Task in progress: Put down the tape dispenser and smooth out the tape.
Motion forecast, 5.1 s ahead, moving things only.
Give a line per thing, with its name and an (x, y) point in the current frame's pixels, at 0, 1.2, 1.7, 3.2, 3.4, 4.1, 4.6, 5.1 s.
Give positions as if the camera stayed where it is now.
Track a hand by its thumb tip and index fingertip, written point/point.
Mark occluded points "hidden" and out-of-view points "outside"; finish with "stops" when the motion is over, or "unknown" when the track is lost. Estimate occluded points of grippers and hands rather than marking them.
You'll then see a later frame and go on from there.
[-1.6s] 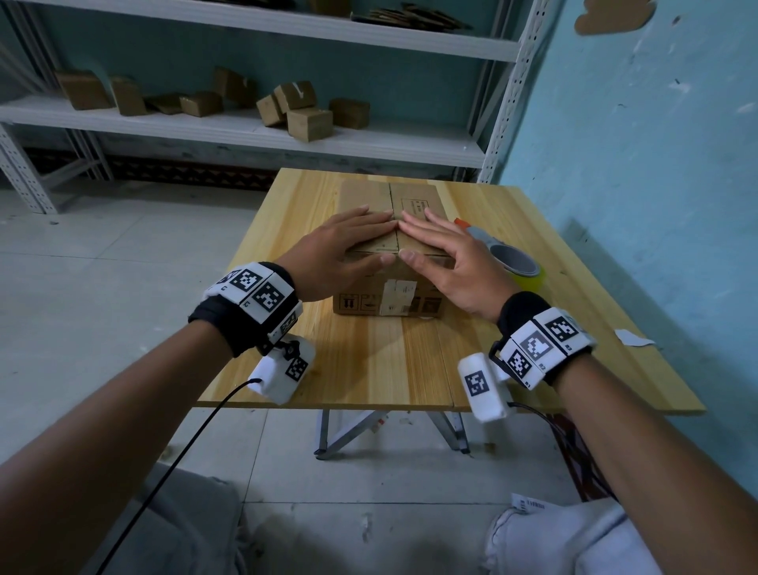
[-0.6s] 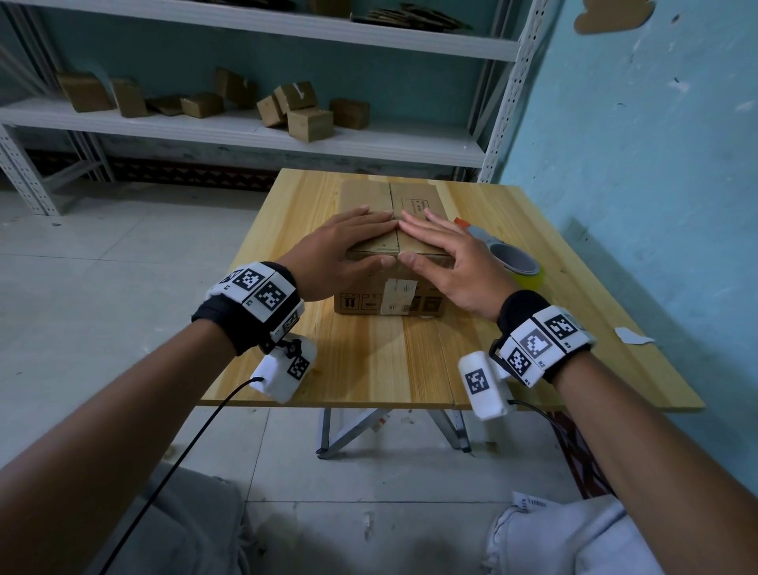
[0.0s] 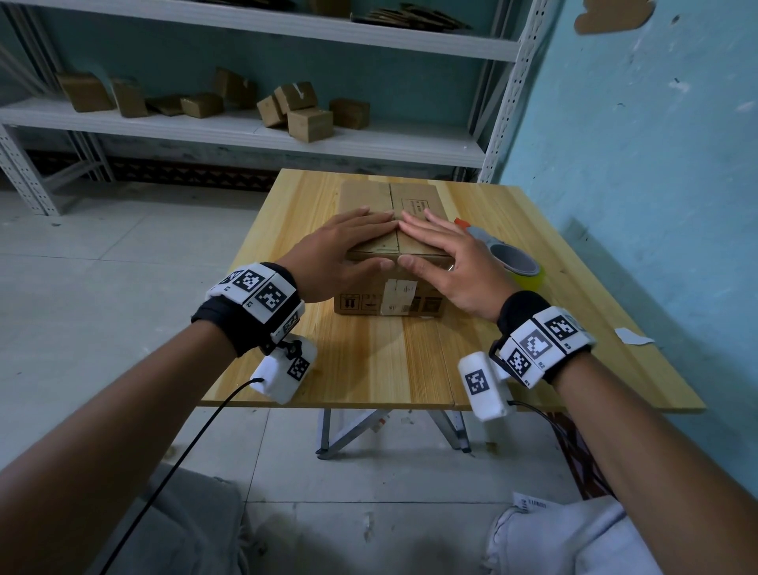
left hand: (387, 261)/(393, 216) (386, 264)/(392, 215) (384, 265)/(393, 215) (380, 275)/(391, 216) (379, 274)/(391, 216) (366, 253)/(379, 230) (362, 262)/(375, 231) (355, 270)/(376, 230)
right hand: (403, 260)/(400, 220) (401, 264)/(401, 220) (402, 266)/(401, 221) (402, 269)/(401, 220) (402, 271)/(402, 220) (428, 257)/(416, 233) (429, 269)/(420, 232) (430, 277)/(421, 230)

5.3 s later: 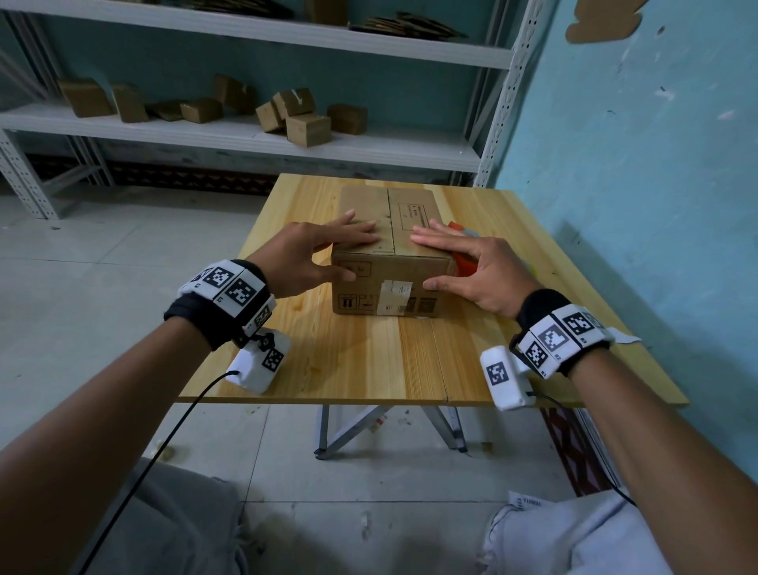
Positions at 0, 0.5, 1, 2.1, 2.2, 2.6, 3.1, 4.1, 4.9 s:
left hand: (348, 278)/(374, 232) (358, 205)/(353, 223) (311, 226)/(347, 205) (344, 269)/(368, 236) (345, 272)/(366, 233) (355, 260)/(333, 261) (338, 260)/(357, 238) (349, 271)/(356, 242) (345, 289)/(357, 242)
right hand: (426, 288)/(415, 233) (449, 212)/(455, 239) (484, 231)/(457, 209) (451, 274)/(439, 236) (452, 277)/(440, 235) (450, 272)/(455, 240) (470, 271)/(449, 248) (445, 271)/(447, 250) (451, 282)/(447, 243)

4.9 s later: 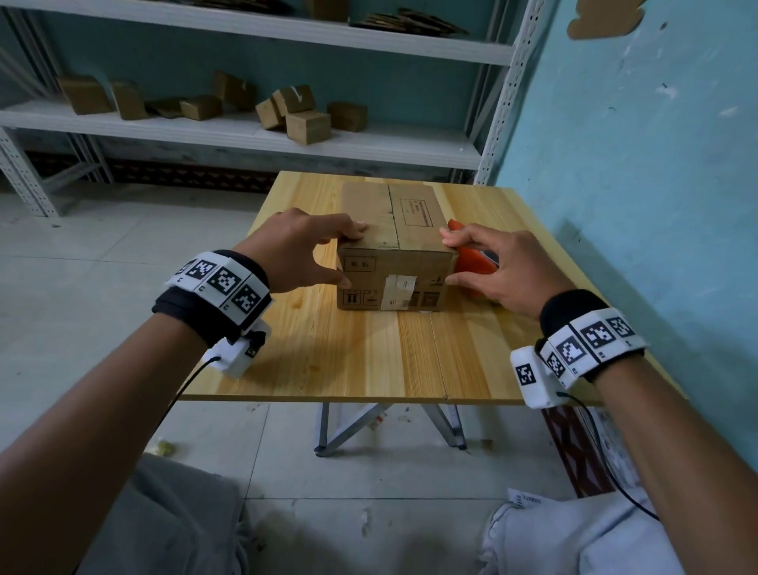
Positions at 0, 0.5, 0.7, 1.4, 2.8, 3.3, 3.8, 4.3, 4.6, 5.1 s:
left hand: (344, 286)/(357, 240) (340, 265)/(360, 230) (343, 266)/(358, 233) (345, 264)/(358, 231) (336, 246)/(329, 240) (362, 247)/(327, 268) (359, 252)/(329, 259) (357, 259)/(332, 261) (341, 262)/(337, 246) (334, 258)/(334, 253)
right hand: (451, 280)/(446, 241) (451, 262)/(446, 244) stops

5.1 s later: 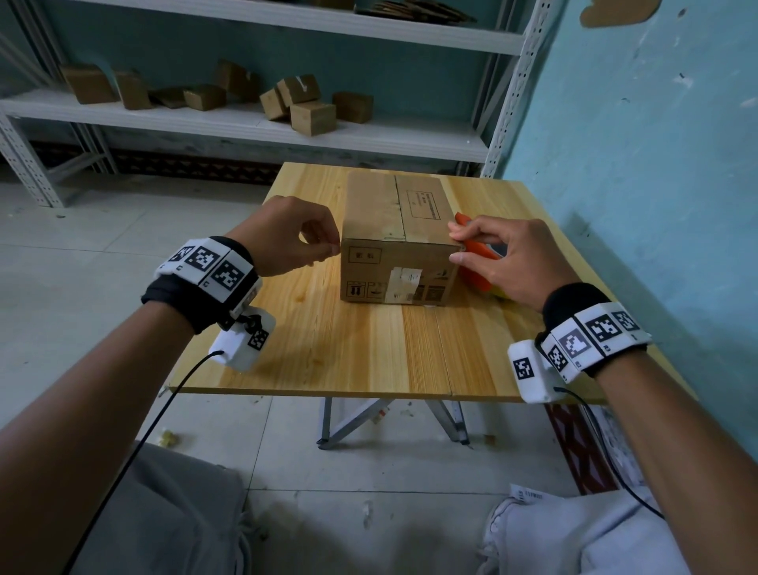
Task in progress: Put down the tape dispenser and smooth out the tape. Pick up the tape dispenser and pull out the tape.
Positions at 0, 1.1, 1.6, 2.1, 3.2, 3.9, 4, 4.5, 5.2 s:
cardboard box with printed markings: (399, 238) (398, 240) (398, 238) (396, 234) (380, 236) (384, 241) (382, 242) (385, 240) (401, 246)
left hand: (338, 250)/(338, 246) (360, 256)/(364, 228) (350, 263)/(366, 223) (341, 256)/(358, 209) (384, 230)/(387, 210) (373, 229)/(374, 215) (375, 224)/(374, 208) (388, 221)/(375, 200) (405, 220)/(396, 211)
right hand: (455, 258)/(454, 237) (450, 257)/(451, 237) (458, 267)/(453, 236) (452, 259)/(449, 230) (441, 248)/(407, 237) (435, 224)/(424, 209) (433, 223)/(425, 213) (413, 228)/(409, 235) (452, 216)/(442, 204)

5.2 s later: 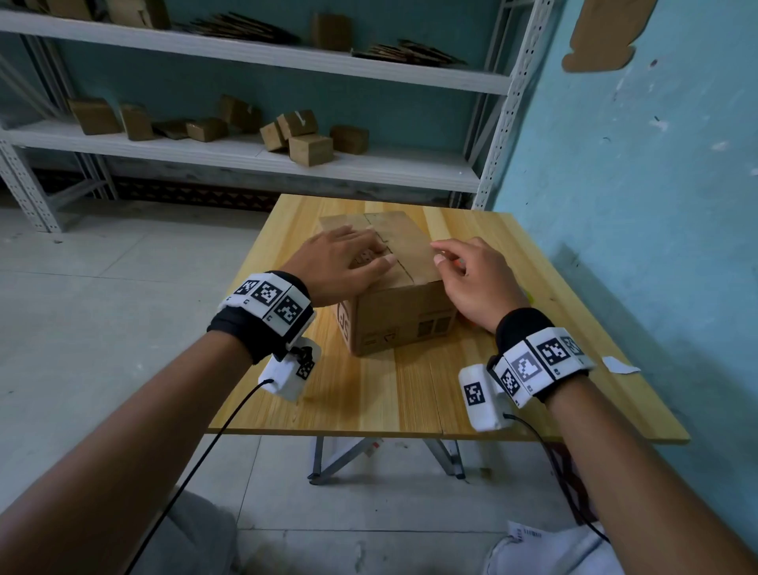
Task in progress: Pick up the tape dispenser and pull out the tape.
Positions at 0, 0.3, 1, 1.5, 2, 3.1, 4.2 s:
cardboard box with printed markings: (392, 282) (389, 279) (388, 279) (388, 280) (400, 285) (394, 302) (394, 302)
orange tape dispenser with tape roll: (515, 298) (515, 298) (472, 283) (474, 286) (531, 263) (488, 267) (491, 268)
left hand: (395, 259)/(387, 249) (393, 264)/(387, 236) (392, 264)/(384, 236) (393, 265)/(384, 236) (391, 258)/(394, 242) (414, 227)/(418, 244) (428, 233)/(440, 235)
right hand: (441, 254)/(432, 241) (449, 252)/(441, 250) (451, 284)/(476, 278) (459, 290)/(483, 296) (523, 213)/(559, 264) (473, 230)/(486, 255) (480, 206)/(481, 252)

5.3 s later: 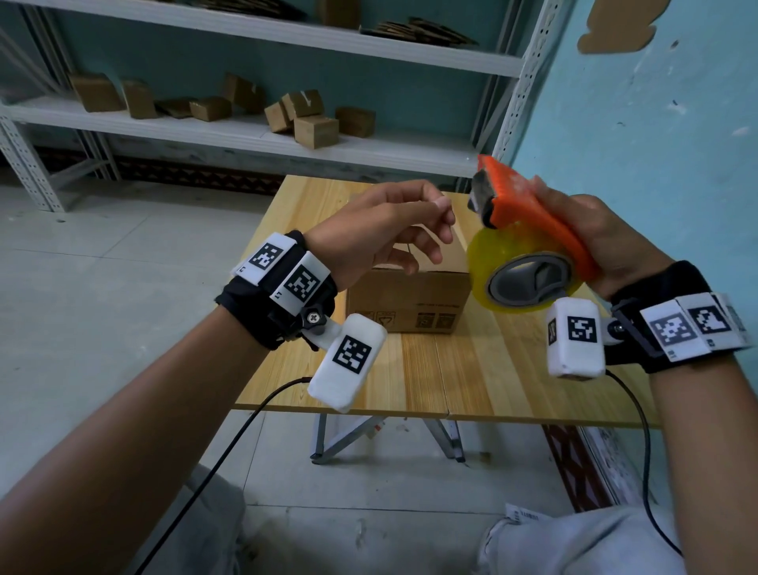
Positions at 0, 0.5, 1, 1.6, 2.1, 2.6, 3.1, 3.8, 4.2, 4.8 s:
orange tape dispenser with tape roll: (525, 241) (520, 255) (515, 251) (497, 259) (496, 264) (496, 265) (495, 259) (496, 254) (502, 244) (501, 237)
left hand: (448, 205)/(447, 222) (460, 208)/(462, 193) (465, 217)/(453, 196) (464, 225)/(434, 199) (433, 207)/(431, 191) (437, 194)/(444, 181) (430, 198)/(425, 198) (422, 203)/(420, 205) (407, 198)/(415, 201) (427, 206)/(425, 219)
right hand: (523, 183)/(499, 227) (519, 190)/(482, 221) (510, 192)/(478, 221) (481, 198)/(461, 230) (480, 204)/(459, 242) (479, 205)/(458, 241) (478, 198)/(462, 230) (487, 191)/(471, 225) (500, 183)/(489, 224) (499, 176)/(492, 228)

